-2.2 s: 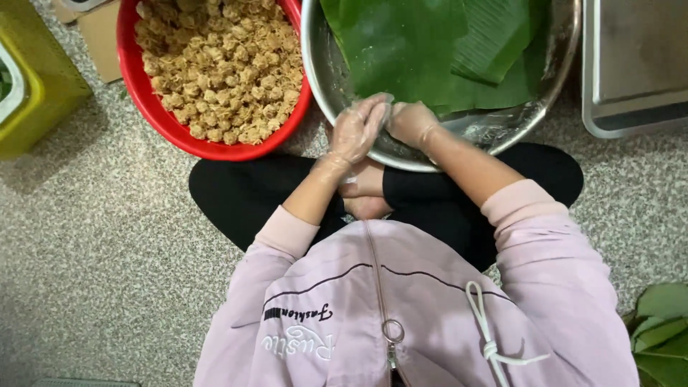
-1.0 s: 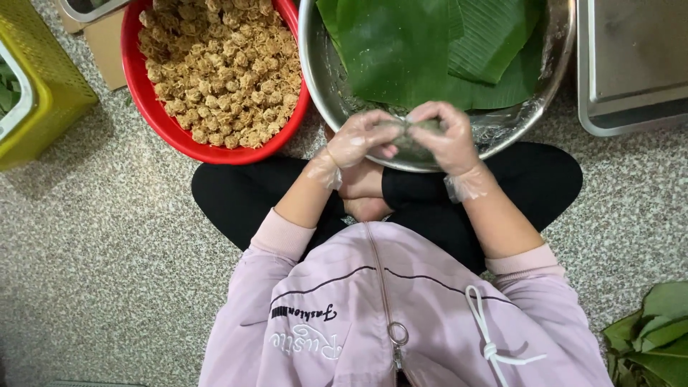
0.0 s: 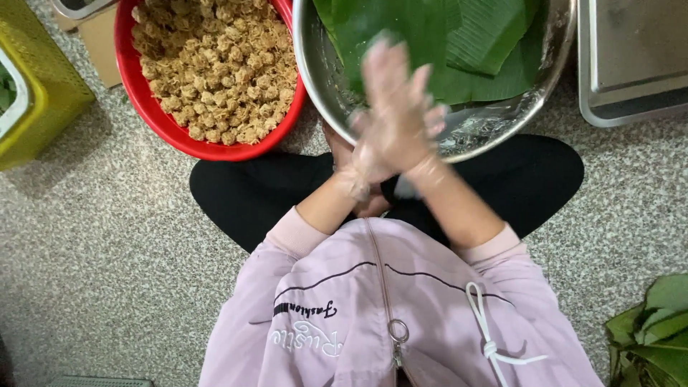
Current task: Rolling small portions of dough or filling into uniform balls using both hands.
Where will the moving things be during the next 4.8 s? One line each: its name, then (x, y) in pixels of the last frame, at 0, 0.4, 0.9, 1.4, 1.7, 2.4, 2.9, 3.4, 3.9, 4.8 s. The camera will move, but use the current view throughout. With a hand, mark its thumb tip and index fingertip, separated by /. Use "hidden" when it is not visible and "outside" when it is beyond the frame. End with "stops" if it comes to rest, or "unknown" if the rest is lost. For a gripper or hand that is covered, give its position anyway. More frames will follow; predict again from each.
green dough portion: (354, 123) (334, 122) (222, 147) (231, 142) (281, 128) (366, 122) (374, 133) (363, 137) (365, 134) hidden
tan filling ball: hidden hidden hidden hidden (287, 122) (362, 125) (375, 132) (360, 135) (362, 136) hidden
left hand: (373, 120)/(393, 92) (334, 119)/(340, 113) (216, 143)/(228, 134) (227, 144)/(235, 128) (297, 134)/(288, 118) (367, 134)/(363, 86) (378, 156)/(367, 118) (359, 139)/(378, 118) (359, 155)/(352, 114) (377, 150)/(366, 123)
right hand: (358, 112)/(371, 54) (326, 148)/(325, 105) (248, 106)/(245, 101) (243, 93)/(248, 94) (283, 136)/(285, 114) (367, 128)/(366, 105) (385, 133)/(384, 114) (353, 165)/(365, 119) (363, 148)/(367, 124) (370, 136)/(368, 122)

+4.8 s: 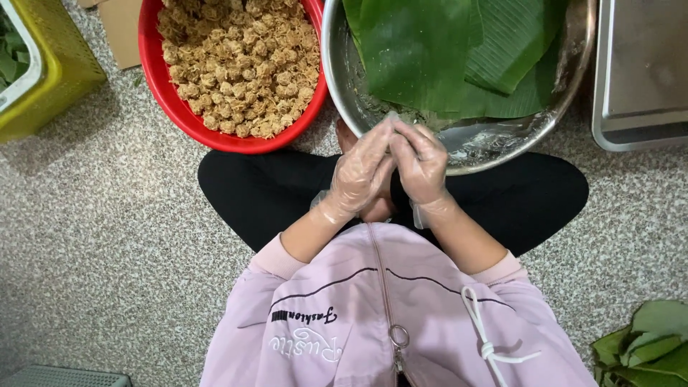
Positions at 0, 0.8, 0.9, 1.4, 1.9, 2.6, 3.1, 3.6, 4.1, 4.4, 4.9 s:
green dough portion: hidden (380, 155) (379, 152) (379, 137) (378, 123) (371, 133) (379, 132) (388, 131) (397, 130) (370, 98) hidden
left hand: (399, 155)/(394, 127) (372, 146)/(390, 138) (382, 148)/(390, 154) (371, 119)/(377, 114) (367, 121)/(381, 115) (365, 112)/(384, 111) (355, 88)/(394, 74) (359, 91)/(392, 69) (375, 108)/(404, 99) (355, 101)/(378, 76) unknown
right hand: (392, 140)/(392, 126) (385, 158)/(387, 148) (382, 159)/(386, 155) (401, 133)/(409, 128) (366, 136)/(378, 110) (382, 132)/(391, 114) (336, 165)/(345, 96) (365, 133)/(374, 89) (409, 142)/(404, 55) (483, 113)/(444, 85) (473, 99)/(461, 89)

